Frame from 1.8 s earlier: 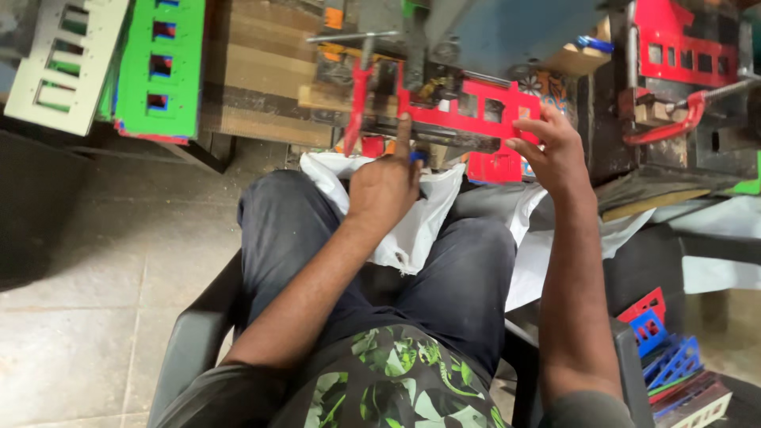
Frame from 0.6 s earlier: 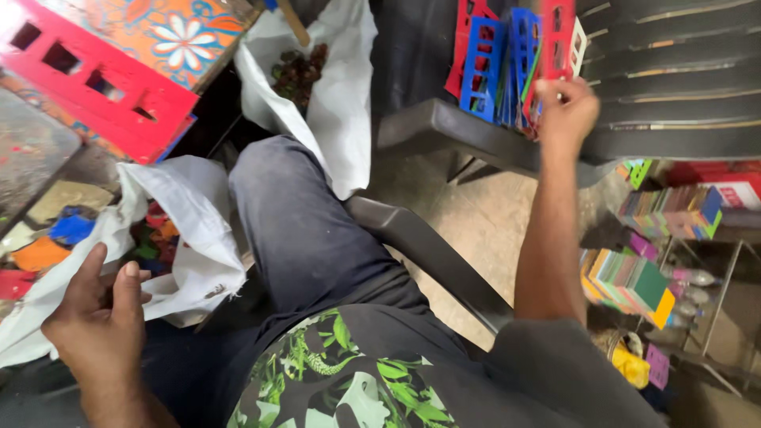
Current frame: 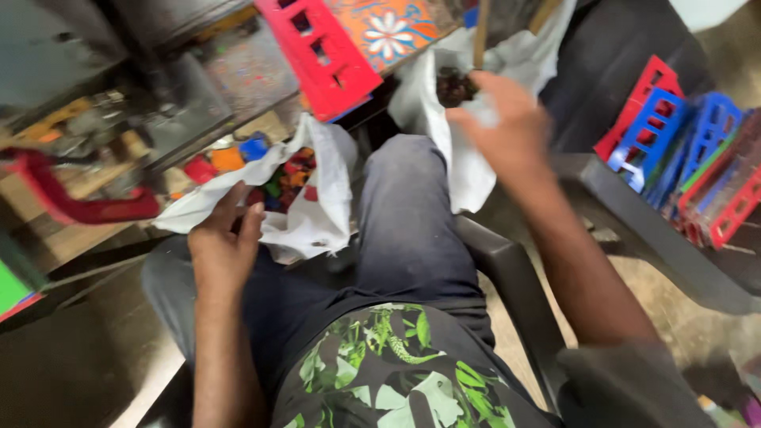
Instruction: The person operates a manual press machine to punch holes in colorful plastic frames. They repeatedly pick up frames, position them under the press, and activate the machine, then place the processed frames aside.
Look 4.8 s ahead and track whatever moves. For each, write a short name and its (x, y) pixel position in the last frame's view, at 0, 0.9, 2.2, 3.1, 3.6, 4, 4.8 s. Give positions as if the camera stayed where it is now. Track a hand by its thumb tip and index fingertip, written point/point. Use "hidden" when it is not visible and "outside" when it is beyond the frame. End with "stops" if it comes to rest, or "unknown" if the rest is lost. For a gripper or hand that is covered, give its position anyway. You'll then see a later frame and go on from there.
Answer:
red plastic frame: (313, 43) (308, 121) (206, 60) (201, 61) (190, 63) (190, 65) (180, 65)
left hand: (257, 208)/(239, 186) (250, 143)/(266, 133) (225, 176)/(170, 138) (244, 173)/(173, 134) (244, 174)/(174, 132) (245, 172)/(172, 132) (245, 170)/(171, 126)
right hand: (456, 116)/(481, 81) (423, 155)/(420, 132) (328, 49)/(333, 8) (321, 47)/(329, 5) (316, 63)/(296, 22) (314, 61)/(298, 29) (310, 61)/(296, 32)

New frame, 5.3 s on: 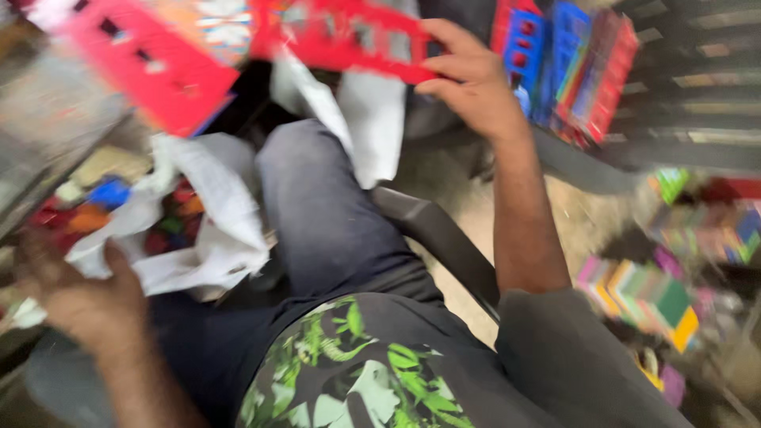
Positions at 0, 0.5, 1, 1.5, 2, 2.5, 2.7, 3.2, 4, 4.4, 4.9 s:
red plastic frame: (342, 33) (617, 63) (594, 129) hidden hidden hidden hidden hidden hidden hidden hidden
red plastic frame: (140, 57) (140, 57) (122, 45) (164, 38) (112, 93) (58, 57) (57, 60) (12, 99) (16, 98) (13, 98) (6, 101)
left hand: (111, 251)/(32, 238) (133, 253)/(99, 237) (159, 257)/(135, 240) (123, 228)/(118, 197) (61, 165)/(86, 154) (112, 189)/(20, 161) (123, 198)/(20, 170) (100, 226)/outside (101, 225)/outside (105, 224)/outside (107, 224)/outside
right hand: (426, 90)/(428, 68) (594, 90)/(622, 105) (179, 103)/(192, 40) (290, 111)/(286, 77) (229, 59)/(213, 29) (182, 27)/outside (179, 29)/outside (142, 61)/(127, 10) (144, 63)/(131, 8) (151, 62)/(123, 1) (144, 75)/(121, 45)

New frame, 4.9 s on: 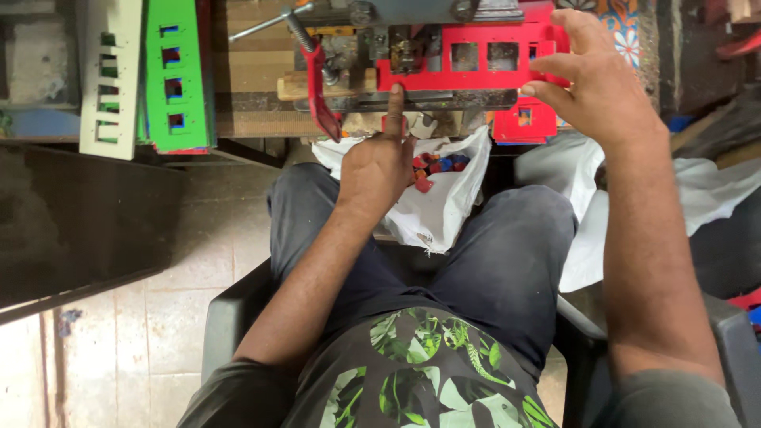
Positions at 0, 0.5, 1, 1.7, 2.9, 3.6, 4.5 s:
red plastic frame: (476, 57) (472, 56) (500, 71) outside hidden hidden hidden
red plastic frame: (524, 109) (524, 109) (524, 109) (524, 109) (550, 167) (515, 63) (474, 56)
left hand: (411, 145)/(388, 85) (411, 143)/(387, 84) (418, 153)/(405, 100) (416, 198)/(417, 179) (464, 143)/(475, 130) (437, 146)/(426, 91) (412, 141)/(387, 88)
right hand: (529, 95)/(539, 72) (526, 96)/(537, 72) (556, 117)/(569, 92) outside (594, 240)/(609, 209) (577, 99)/(606, 60) (532, 83)/(562, 49)

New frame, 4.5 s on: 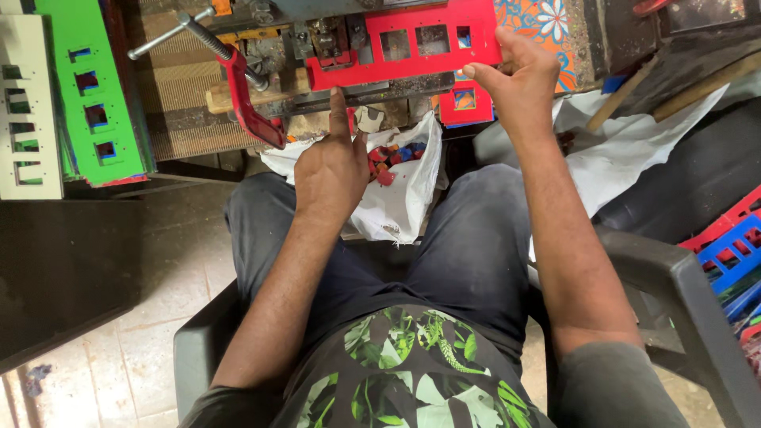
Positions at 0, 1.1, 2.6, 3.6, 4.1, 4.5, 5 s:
red plastic frame: (407, 45) (408, 43) (422, 50) outside hidden hidden hidden
red plastic frame: (464, 95) (464, 95) (464, 95) (464, 95) (465, 42) (538, 43) (471, 98)
left hand: (361, 138)/(327, 88) (364, 140)/(328, 91) (369, 142)/(339, 92) (362, 194)/(358, 177) (368, 194)/(364, 174) (386, 180)/(386, 162) (383, 106)/(391, 115)
right hand: (469, 65)/(491, 29) (477, 74)/(502, 31) (482, 90)/(489, 61) outside (440, 85)/(492, 69) (526, 94)/(543, 58) (528, 141)/(546, 110)

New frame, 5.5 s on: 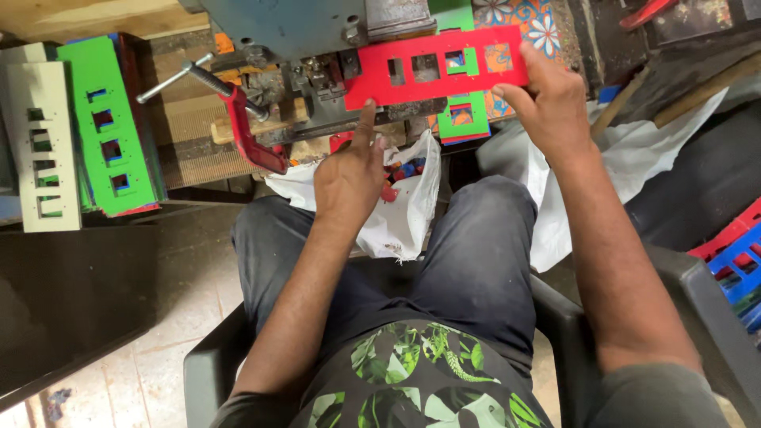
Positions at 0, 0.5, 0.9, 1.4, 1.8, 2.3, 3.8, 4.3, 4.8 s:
red plastic frame: (436, 68) (397, 71) (398, 72) (396, 73) (397, 72) (396, 71) outside outside hidden
green plastic frame: (459, 102) (459, 102) (459, 102) (459, 102) (459, 102) (459, 102) (459, 102) (459, 102) (483, 74)
left hand: (383, 142)/(366, 97) (359, 167)/(334, 119) (375, 192)/(366, 178) (363, 163)/(333, 112) (363, 162)/(328, 106) (359, 159)/(331, 103) (376, 214)/(377, 192) (376, 219)/(378, 197) (388, 222)/(387, 195)
right hand: (497, 88)/(521, 50) (457, 89)/(481, 56) (456, 89)/(483, 53) (459, 89)/(483, 53) (459, 91)/(482, 53) (456, 95)/(468, 56) outside (720, 212)/(759, 204) (452, 111)/(483, 98)

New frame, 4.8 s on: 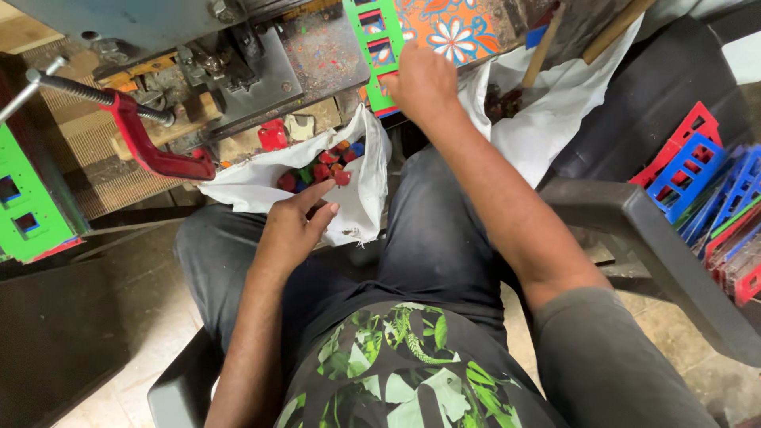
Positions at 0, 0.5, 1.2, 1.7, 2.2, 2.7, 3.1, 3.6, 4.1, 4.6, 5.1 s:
green plastic frame: (377, 38) (373, 32) (373, 73) (341, 33) (364, 25) (357, 26) (352, 29) (349, 30) (353, 28) (346, 32) (302, 48)
left hand: (336, 207)/(330, 180) (365, 201)/(362, 179) (314, 85)/(330, 86) (321, 124)/(288, 79) (336, 135)/(302, 78) (338, 137)/(294, 76) (329, 139)/(280, 80) (326, 139)/(277, 81) (333, 137)/(284, 79) (329, 140)/(278, 82) (289, 155)/(236, 105)
right hand: (383, 82)/(411, 64) (369, 77)/(391, 57) (451, 107)/(458, 74) (420, 39)/(430, 10) (458, 33)/(463, 5) (439, 34)/(448, 4) (429, 34)/(440, 8) (428, 36)/(439, 6) (434, 34)/(445, 5) (428, 36)/(437, 11) (384, 52)/(394, 28)

